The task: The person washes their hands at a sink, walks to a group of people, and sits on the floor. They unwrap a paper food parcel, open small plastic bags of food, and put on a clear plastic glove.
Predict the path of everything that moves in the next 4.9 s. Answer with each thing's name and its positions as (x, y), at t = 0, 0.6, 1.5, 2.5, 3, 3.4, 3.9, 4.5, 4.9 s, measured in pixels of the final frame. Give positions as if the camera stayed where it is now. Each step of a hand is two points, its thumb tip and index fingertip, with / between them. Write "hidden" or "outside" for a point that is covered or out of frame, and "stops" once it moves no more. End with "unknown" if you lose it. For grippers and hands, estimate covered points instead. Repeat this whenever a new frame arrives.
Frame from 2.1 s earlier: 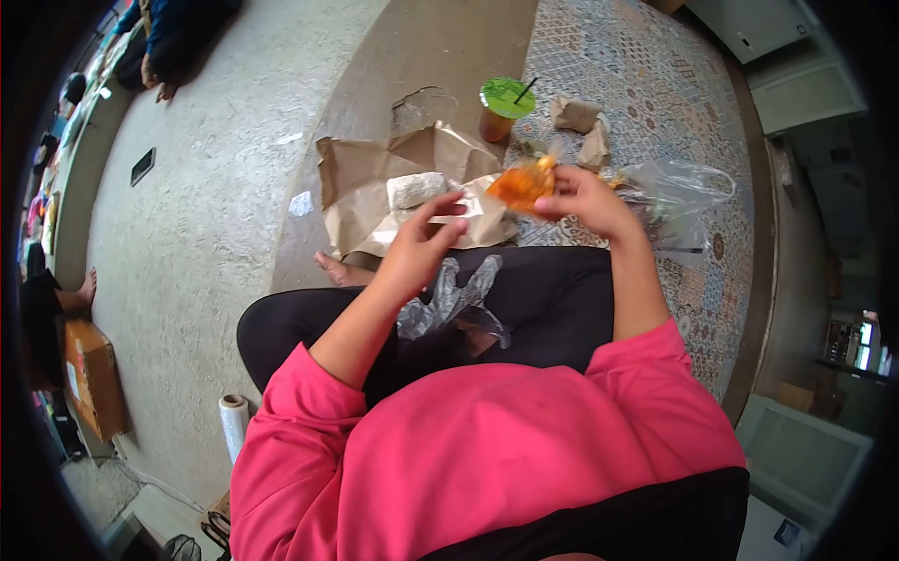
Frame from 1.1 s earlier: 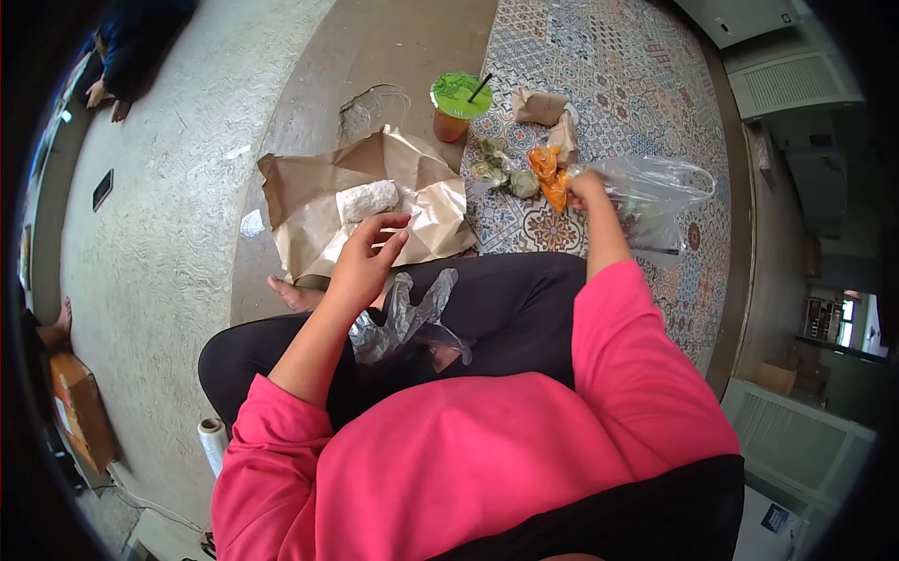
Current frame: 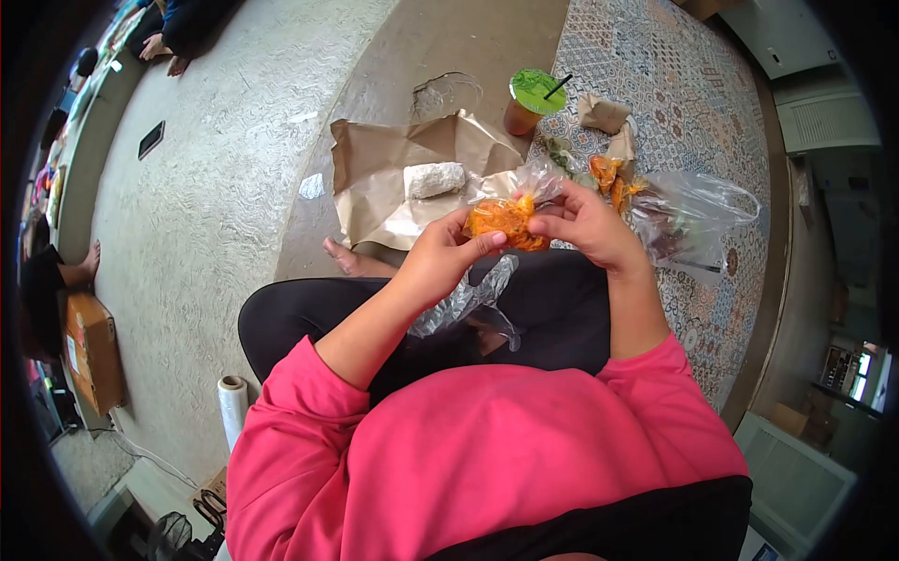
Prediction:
small plastic bag of orange food: (506, 222) (469, 226) (457, 232) (451, 234) stops
small clear plastic vegetable bag: (559, 154) (559, 154) (599, 162) (578, 317) (426, 552) (440, 502) (352, 176) (357, 143) (386, 170)
left hand: (504, 235)/(504, 216) (464, 234)/(451, 218) (449, 236)/(433, 215) (527, 259)/(520, 216) (373, 342)/(343, 337) (429, 280)/(418, 266) (387, 141)/(378, 134) (394, 139)/(386, 143) (412, 169)/(399, 173)
right hand: (536, 221)/(525, 198) (596, 177)/(598, 176) (601, 145)/(607, 142) (563, 250)/(546, 219) (461, 319)/(458, 286) (459, 281)/(450, 246) (404, 152)/(411, 142) (409, 140)/(405, 128) (427, 182)/(419, 164)

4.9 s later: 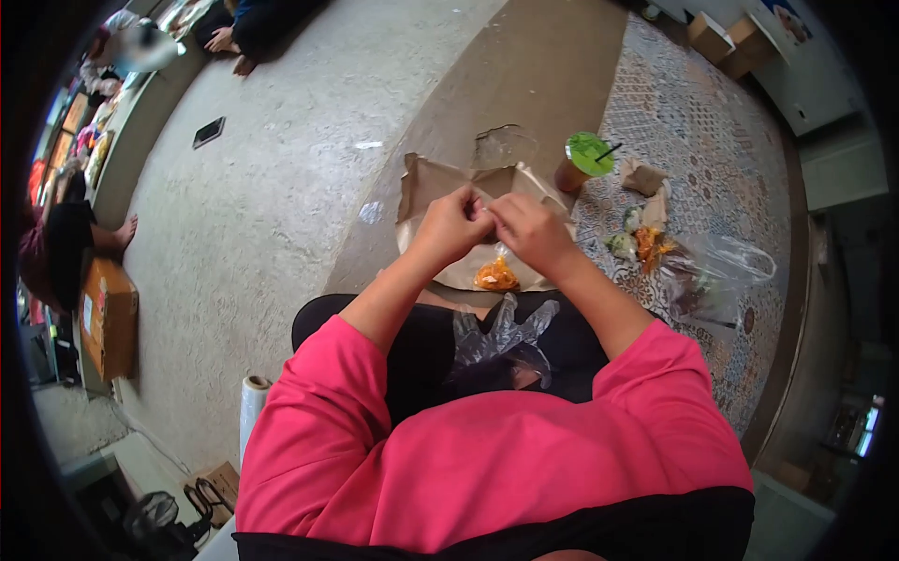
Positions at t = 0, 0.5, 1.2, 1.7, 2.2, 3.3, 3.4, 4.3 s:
small clear plastic vegetable bag: (485, 213) (495, 235) (492, 233) (504, 242) (517, 254) (566, 278) (559, 279) (522, 339)
left hand: (486, 213)/(473, 215) (495, 228)/(487, 233) (495, 239)/(489, 247) (509, 248)/(513, 252) (510, 254)/(502, 246) unknown
right hand: (498, 226)/(494, 210) (503, 244)/(503, 234) (492, 256)/(495, 253) (509, 268)/(520, 258) (531, 266)/(529, 260) (589, 251)/(589, 249) (584, 252)/(584, 249) (565, 302)/(565, 295)

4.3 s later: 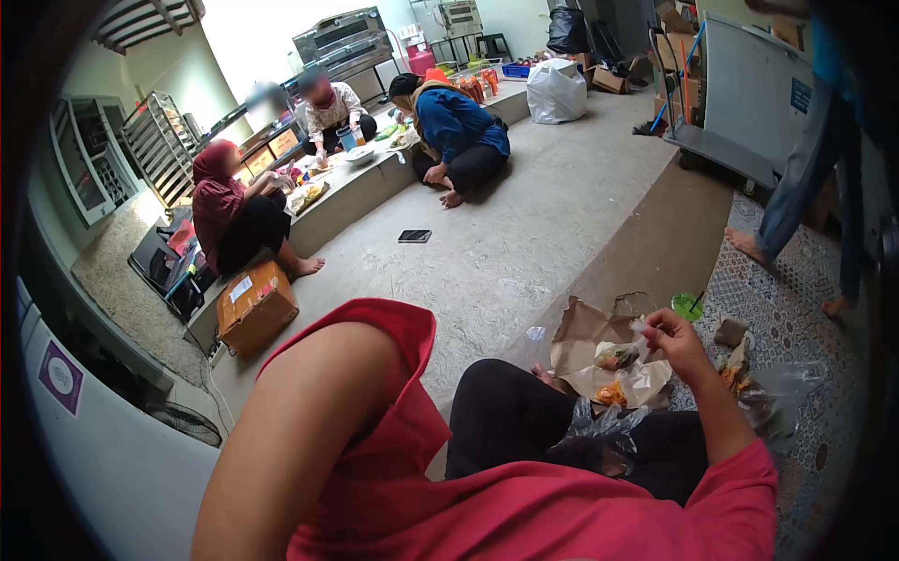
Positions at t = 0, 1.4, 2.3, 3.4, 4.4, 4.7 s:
small clear plastic vegetable bag: (624, 352) (605, 321) (593, 318) (612, 317) (649, 329) (603, 307)
clump of green vegetables: hidden hidden hidden (623, 332) (665, 336) (617, 306)
left hand: outside (610, 319)/(614, 313) (594, 304)/(594, 304) (594, 303)/(593, 303) (565, 334)/(574, 318) (555, 327)/(560, 318)
right hand: (645, 330)/(645, 327) (622, 293)/(622, 291) (606, 312)/(605, 312) (623, 327)/(615, 323) (669, 314)/(662, 317) (606, 305)/(615, 300)

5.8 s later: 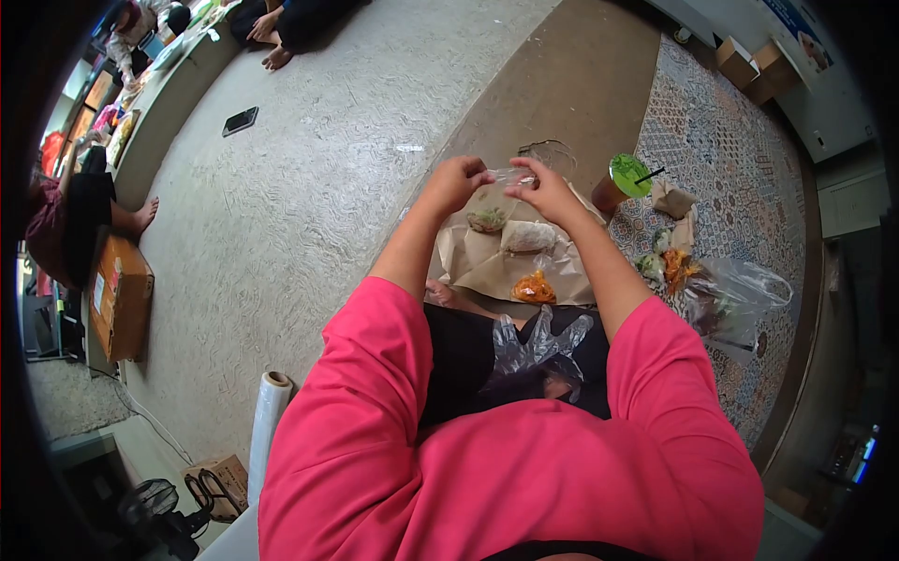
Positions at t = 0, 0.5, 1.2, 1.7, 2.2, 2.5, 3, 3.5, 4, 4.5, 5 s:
small clear plastic vegetable bag: (494, 196) (516, 176) (558, 206) (560, 212) (581, 239) (586, 245) (585, 242) (593, 259) (663, 238) (647, 225) (652, 230)
left hand: (486, 180)/(485, 175) (473, 159)/(467, 148) (460, 201)/(456, 202) (543, 215)/(529, 198) (535, 212)/(546, 212) (539, 240)/(540, 231) (542, 237)/(540, 231) (534, 233)/(537, 223) (555, 226)/(559, 223) (547, 232)/(546, 229) (545, 238)/(543, 233)
right hand: (512, 193)/(517, 170) (508, 194)/(508, 193) (561, 205)/(553, 205) (563, 212)/(541, 209) (574, 237)/(576, 220) (574, 244)/(567, 223) (576, 236)/(568, 219) (586, 247)/(572, 221) (657, 241)/(647, 238) (640, 235)/(636, 232) (651, 239)/(645, 231)

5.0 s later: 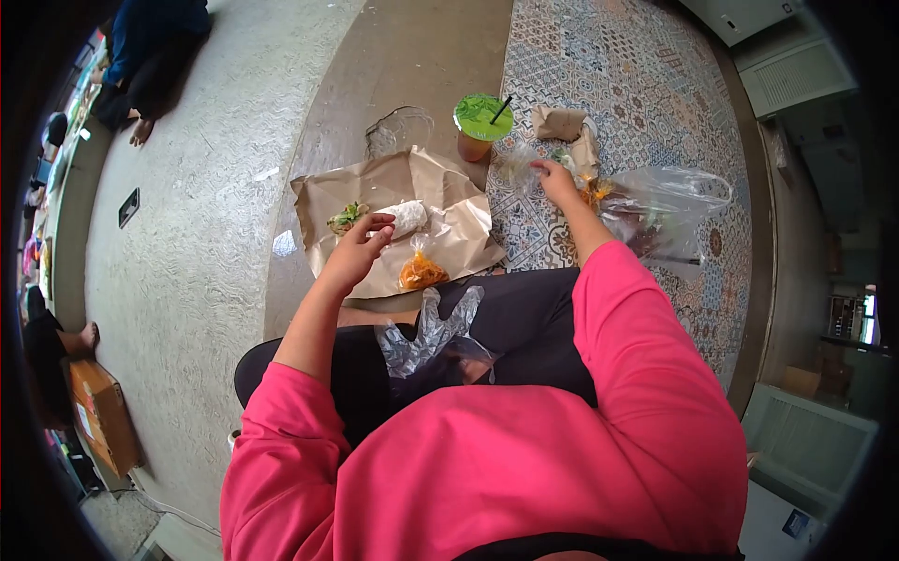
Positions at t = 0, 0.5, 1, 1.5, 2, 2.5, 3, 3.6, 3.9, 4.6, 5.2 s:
small plastic bag of orange food: (421, 271) (421, 271) (421, 271) (418, 268) (408, 272) (390, 278) (393, 280) (390, 291) (391, 282) (392, 283) (386, 268)
small clear plastic vegetable bag: (521, 171) (519, 216) stops
left hand: (389, 229)/(392, 221) (391, 232)/(391, 223) (389, 254)/(388, 249) (395, 268)/(393, 257) (402, 268)/(394, 249) (388, 261)/(384, 257) (393, 268)/(386, 260) (385, 273)/(377, 271) (387, 259)/(377, 258) (391, 263)/(382, 263) (379, 247)/(375, 249)
right hand: (541, 173)/(533, 166) (548, 207)/(537, 204) (521, 201)/(522, 197) (423, 268)/(433, 257) (426, 267)/(424, 256) (404, 274)/(402, 261) (403, 272)/(400, 263) (394, 280)/(389, 273) (391, 272)/(389, 265) (398, 279)/(394, 266) (395, 253)/(392, 246)

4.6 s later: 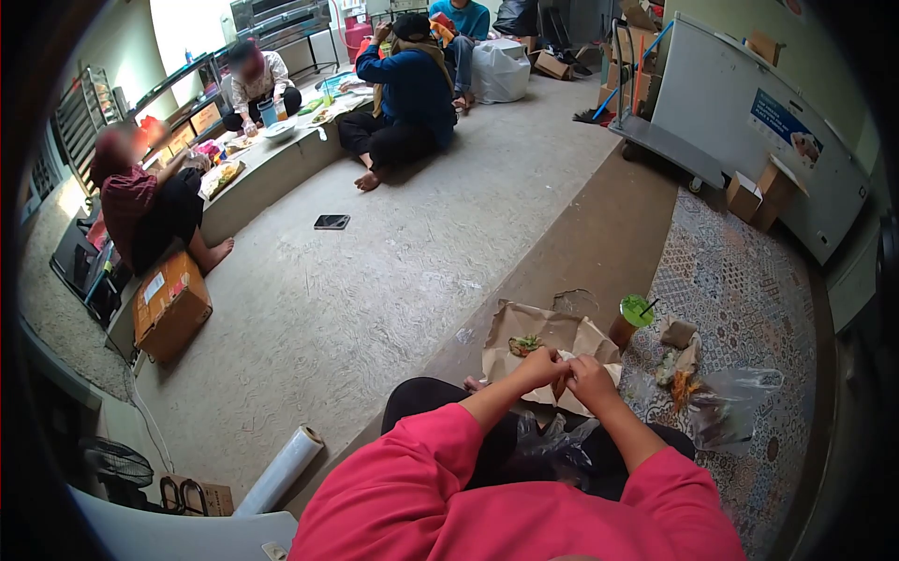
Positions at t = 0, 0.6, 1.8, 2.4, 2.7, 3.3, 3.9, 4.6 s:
small plastic bag of orange food: (560, 380) (562, 369) (563, 366) (574, 349) (583, 361) (584, 366) (576, 359) (572, 359)
left hand: (568, 366)/(556, 368) (563, 356)/(557, 358) (561, 351)/(556, 354) (572, 353)/(568, 344) (570, 358)/(567, 348) (579, 358)/(576, 357) (569, 348)/(564, 346) (567, 343)/(561, 344)
right hand: (569, 376)/(571, 367) (577, 358)/(577, 354) (571, 358)/(571, 356) (587, 342)/(587, 342) (590, 337)/(588, 336) (602, 323)/(596, 323) (578, 346)/(575, 344) (599, 324)/(594, 322)

